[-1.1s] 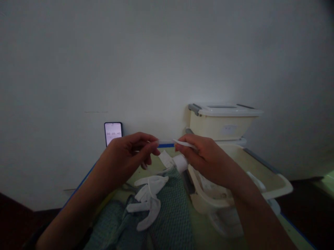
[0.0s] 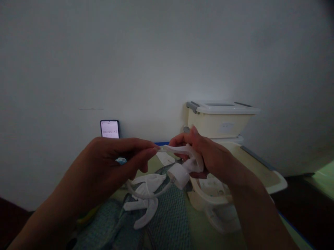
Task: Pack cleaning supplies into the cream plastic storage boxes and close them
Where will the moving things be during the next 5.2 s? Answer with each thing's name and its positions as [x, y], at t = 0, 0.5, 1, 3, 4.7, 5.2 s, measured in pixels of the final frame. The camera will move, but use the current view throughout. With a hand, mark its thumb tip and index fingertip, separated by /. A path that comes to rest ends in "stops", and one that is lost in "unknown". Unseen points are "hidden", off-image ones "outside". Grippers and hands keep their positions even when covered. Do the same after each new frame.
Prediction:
white pump dispenser head with clear tube: [181, 173] [188, 175] [191, 174] [180, 173] [159, 176] [157, 172]
left hand: [152, 157]/[158, 157] [152, 171]/[156, 160] unknown
right hand: [188, 129]/[170, 152] [191, 126]/[175, 151] [189, 127]/[176, 151] [178, 135]/[175, 147] [169, 151]/[164, 146] [166, 151]/[163, 147]

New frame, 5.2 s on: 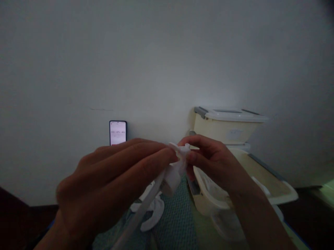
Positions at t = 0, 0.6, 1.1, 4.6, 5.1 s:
white pump dispenser head with clear tube: [173, 175] [172, 176] [172, 177] [173, 174] [168, 171]
right hand: [183, 155]/[178, 150] [183, 154]/[178, 149] [185, 155]/[180, 150] [182, 153]/[174, 152] [177, 151]/[170, 154]

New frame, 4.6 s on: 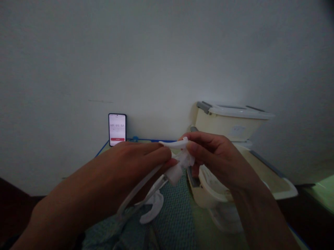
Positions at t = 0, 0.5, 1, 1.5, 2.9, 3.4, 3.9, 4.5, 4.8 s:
white pump dispenser head with clear tube: [175, 168] [170, 165] [176, 153] [223, 148] [226, 164] [201, 164] [180, 166] [183, 165] [185, 166]
cream storage box with bottles: [243, 180] [243, 180] [243, 180] [243, 180] [247, 179] [193, 184] [165, 182] [161, 179] [162, 181]
left hand: [163, 167]/[165, 173] [168, 153]/[167, 165] [160, 148]/[161, 149] [186, 148]/[185, 145] [199, 153]/[196, 151] [147, 145]/[151, 145] [140, 153]/[139, 155] [145, 149]/[149, 146] [149, 152]/[152, 148]
right hand: [186, 146]/[178, 145] [181, 144]/[173, 147] [192, 138]/[186, 138] [236, 141]/[230, 144] [255, 156]/[249, 164] [222, 153]/[219, 170] [198, 153]/[193, 168] [199, 156]/[189, 162] [219, 179]/[214, 179]

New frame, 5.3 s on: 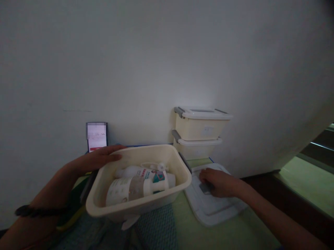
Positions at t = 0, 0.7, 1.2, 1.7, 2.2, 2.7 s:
white box lid with gray handle: [213, 192] [180, 154] [150, 126] [145, 132] [150, 150] [142, 135]
left hand: [125, 155]/[130, 151] [116, 128]/[131, 127] [117, 130]/[109, 113] [104, 131]/[103, 119] [115, 131]/[116, 129] [105, 129]/[96, 116]
right hand: [217, 191]/[206, 187] [189, 156]/[181, 148] [176, 125]/[174, 117] [180, 121]/[177, 113] [178, 122]/[174, 119] [172, 125]/[174, 113]

